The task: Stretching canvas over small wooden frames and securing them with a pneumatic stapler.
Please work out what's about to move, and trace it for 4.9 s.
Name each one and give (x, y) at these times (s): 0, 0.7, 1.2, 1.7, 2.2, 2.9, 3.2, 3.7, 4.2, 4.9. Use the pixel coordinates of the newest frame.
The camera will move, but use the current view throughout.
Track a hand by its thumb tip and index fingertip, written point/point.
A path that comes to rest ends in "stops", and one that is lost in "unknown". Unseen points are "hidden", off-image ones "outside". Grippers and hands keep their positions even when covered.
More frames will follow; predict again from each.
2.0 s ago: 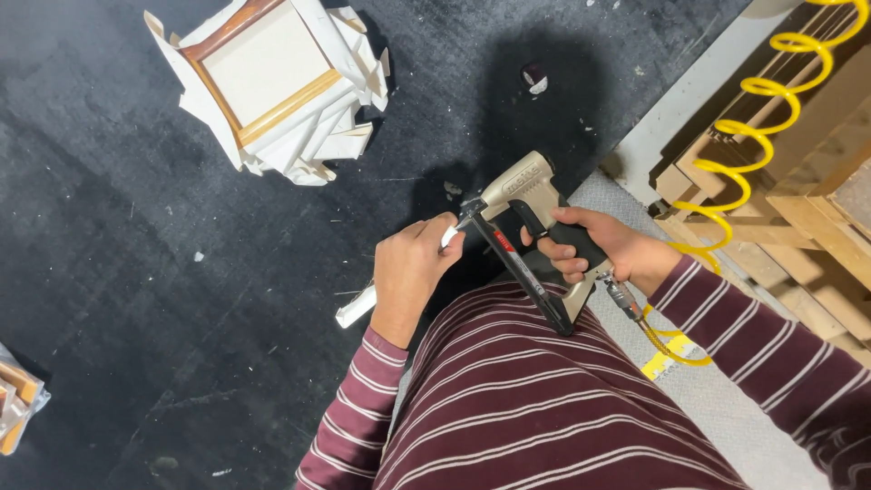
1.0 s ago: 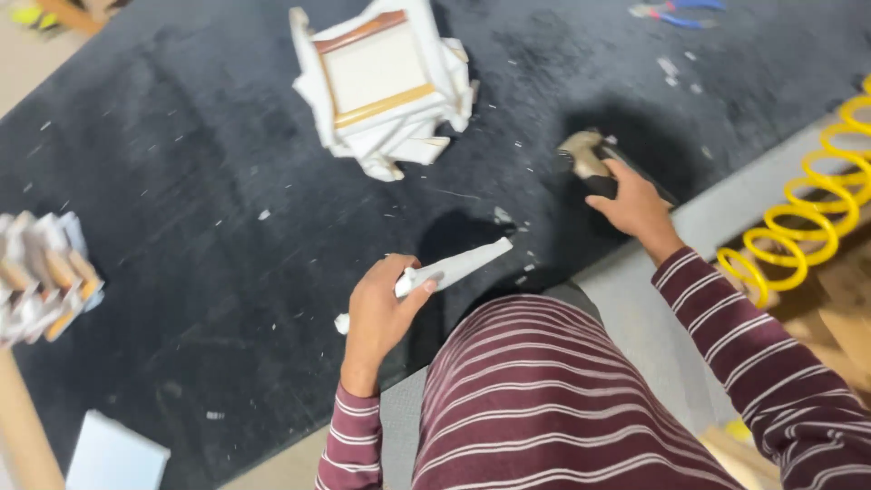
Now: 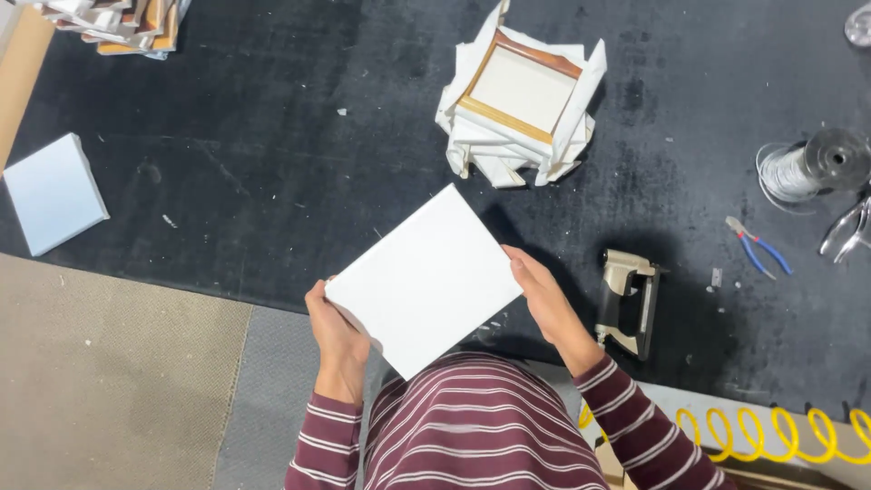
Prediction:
small canvas on wooden frame: (425, 280) (333, 242) (215, 183) outside (39, 193) (47, 191) (45, 195) (57, 191) (97, 156) (86, 155)
left hand: (322, 281)/(346, 275) (218, 221)/(254, 215) (128, 219)/(161, 211) outside (33, 245)/(39, 221) (65, 236)/(49, 222) (64, 241)/(36, 226) (65, 244)/(44, 218) (88, 210)/(77, 184) (77, 207)/(46, 180)
right hand: (511, 256)/(496, 245) (391, 221)/(388, 215) (249, 177)/(262, 174) (231, 145)/(243, 147) (276, 186)/(281, 187) (282, 203)/(286, 202) (297, 210)/(300, 207) (300, 217)/(302, 213) (304, 224)/(305, 220) (339, 223)/(343, 217)

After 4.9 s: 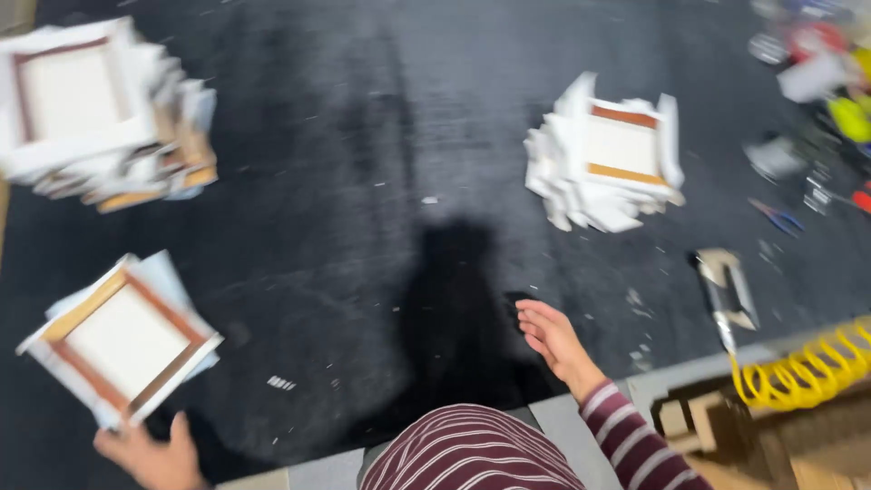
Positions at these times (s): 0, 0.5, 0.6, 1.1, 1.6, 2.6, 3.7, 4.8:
small canvas on wooden frame with loose edges: (622, 144) (614, 141) (608, 141) (584, 250) (568, 314) (569, 301) (575, 322) (567, 325)
razor blade: hidden (769, 246) (769, 246) (769, 246) (769, 246) (766, 242) (647, 375) (639, 392)
right hand: (527, 312)/(517, 305) (648, 207)/(649, 188) (657, 188)/(648, 175) (687, 272)/(678, 269) (647, 290)/(638, 288) (767, 241)/(770, 243) (651, 375)/(649, 368) (641, 394)/(640, 393)

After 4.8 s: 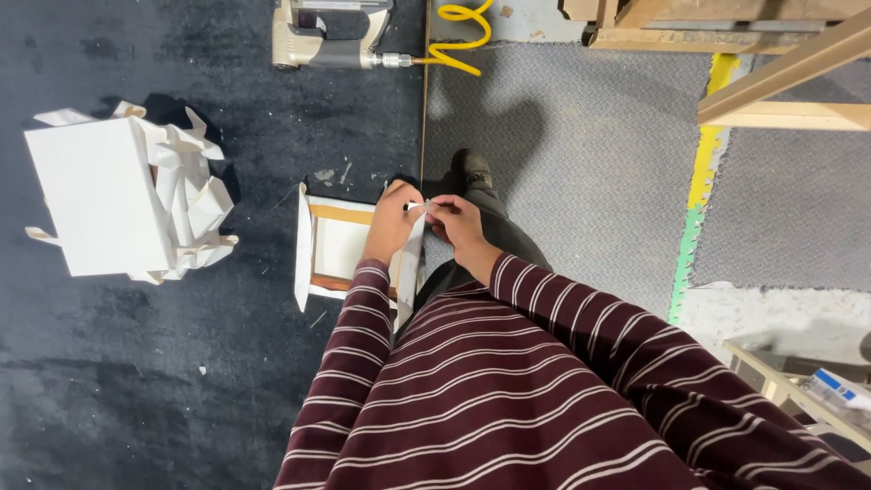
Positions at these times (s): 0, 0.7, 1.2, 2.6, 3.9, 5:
razor blade: (429, 206) (430, 208) (428, 210) (426, 205) (410, 219) (512, 120)
left hand: (427, 205)/(421, 206) (430, 210)/(425, 214) (429, 210)/(422, 215) (422, 209)/(422, 213) (409, 199)/(408, 201) (415, 193)/(422, 180)
right hand: (428, 208)/(432, 202) (429, 212)/(431, 204) (430, 215)/(430, 206) (430, 210)/(427, 204) (412, 217)/(409, 215) (517, 126)/(505, 114)

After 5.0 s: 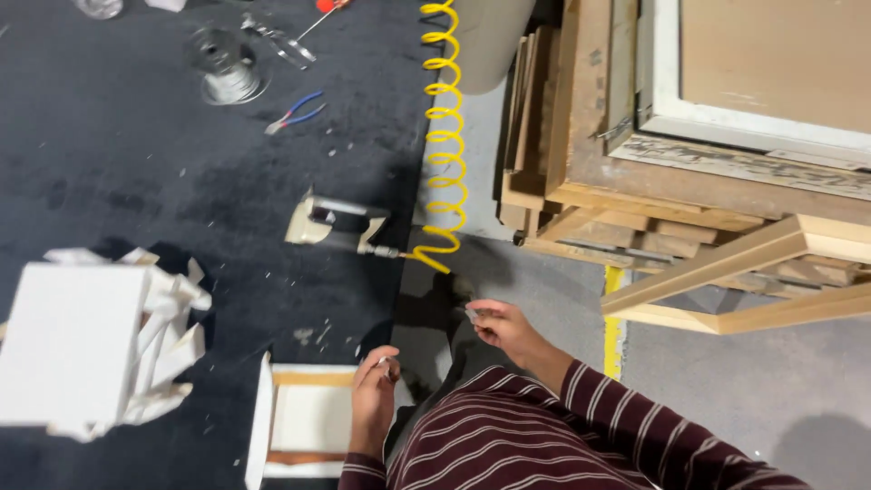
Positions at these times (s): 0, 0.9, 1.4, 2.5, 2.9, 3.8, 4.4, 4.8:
razor blade: (472, 314) (564, 176) (572, 72) hidden hidden hidden hidden hidden
razor blade: hidden hidden hidden hidden hidden (450, 300) (375, 371) (372, 377)
small white canvas scrap: (385, 363) outside hidden hidden hidden hidden hidden hidden
left hand: (386, 363)/(394, 352) outside (517, 88)/(522, 89) (485, 200)/(486, 196) (446, 276)/(449, 271) (385, 377)/(376, 374) (373, 384)/(369, 392) (375, 379)/(370, 386)
right hand: (475, 319)/(466, 308) (569, 175)/(560, 176) (574, 76)/(573, 81) (568, 123)/(587, 94) (574, 123)/(571, 115) (457, 294)/(446, 284) (378, 372)/(376, 363) (375, 378)/(371, 371)

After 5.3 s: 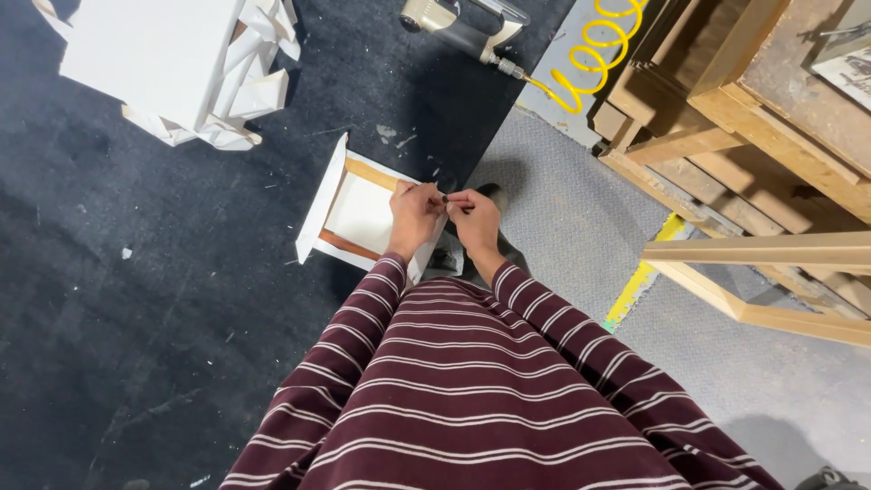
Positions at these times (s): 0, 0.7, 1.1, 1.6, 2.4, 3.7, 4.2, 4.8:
small canvas on wooden frame with loose edges: (367, 212) (370, 213) (376, 213) (374, 211) (377, 201) stops
razor blade: (446, 203) (441, 225) (436, 230) (438, 233) (432, 243) (429, 252) (430, 256) (432, 261)
left hand: (443, 208)/(437, 206) (440, 208)/(436, 204) (434, 172)/(435, 172) (439, 213)/(437, 208) (439, 188)/(432, 184) (438, 174)/(433, 173) (437, 168)/(432, 170) (436, 161)/(431, 165)
right hand: (450, 206)/(448, 196) (439, 228)/(440, 221) (435, 238)/(434, 232) (435, 238)/(437, 232) (432, 251)/(427, 242) (432, 255)/(431, 251) (430, 257)/(436, 258) (434, 258)/(438, 260)

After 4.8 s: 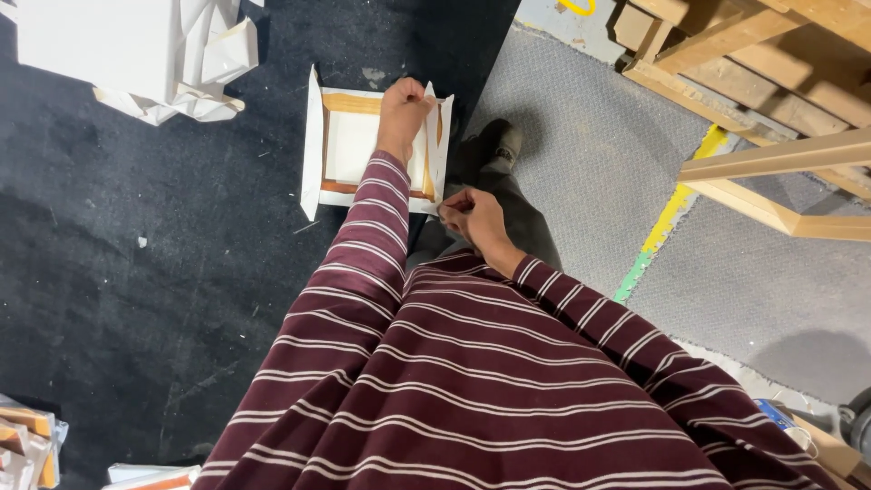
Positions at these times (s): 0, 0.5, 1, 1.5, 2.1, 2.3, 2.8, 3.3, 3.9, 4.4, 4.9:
small canvas on wooden frame with loose edges: (374, 150) (378, 144) (367, 181) (385, 189) (387, 191) (387, 190) (384, 189) (385, 187) (381, 187) (380, 185) (375, 191)
razor blade: (438, 211) (443, 201) (444, 143) (439, 126) (448, 123) (455, 124) (444, 132) (446, 136) (430, 157) (447, 134) (439, 140)
white canvas strip: (427, 143) (418, 154) (368, 134) (436, 138) (444, 136) (446, 123) (439, 115) (439, 116) (427, 104) (378, 106) hidden
left hand: (429, 99)/(423, 104) (407, 106)/(403, 101) (336, 135)/(332, 138) (431, 141)/(437, 117) (442, 118)/(439, 118) (437, 110)/(434, 114) (429, 101)/(424, 105) (428, 100)/(423, 104) (412, 90)/(412, 96) (388, 103)/(399, 106) (432, 159)/(426, 157)
right hand: (440, 207)/(445, 209) (446, 202)/(448, 197) (450, 148)/(447, 141) (448, 126)/(447, 117) (451, 126)/(442, 119) (454, 131)/(447, 119) (450, 128)/(448, 121) (449, 134)/(452, 126) (435, 156)/(437, 151) (451, 134)/(451, 128) (443, 146)/(440, 131)

